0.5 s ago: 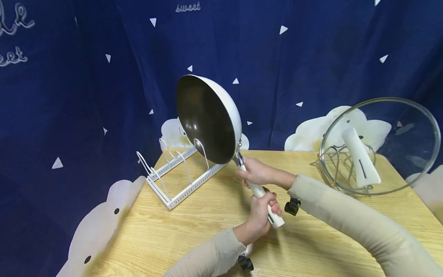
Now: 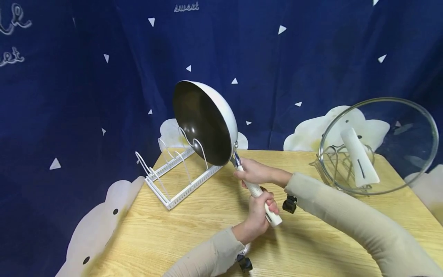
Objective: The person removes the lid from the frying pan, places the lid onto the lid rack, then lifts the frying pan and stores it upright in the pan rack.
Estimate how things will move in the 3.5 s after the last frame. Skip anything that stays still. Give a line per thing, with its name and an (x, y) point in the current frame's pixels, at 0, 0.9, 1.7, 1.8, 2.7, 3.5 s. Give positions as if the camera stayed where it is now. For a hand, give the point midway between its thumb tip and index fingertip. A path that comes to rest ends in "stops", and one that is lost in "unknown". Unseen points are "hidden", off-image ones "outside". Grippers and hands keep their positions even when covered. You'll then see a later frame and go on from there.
white frying pan with dark interior: (206, 124) (203, 129) (199, 134) (198, 133) (195, 134) (195, 134)
left hand: (272, 196) (266, 195) (259, 192) (259, 192) (254, 187) (253, 186)
right hand: (238, 174) (233, 174) (229, 175) (229, 175) (225, 171) (223, 171)

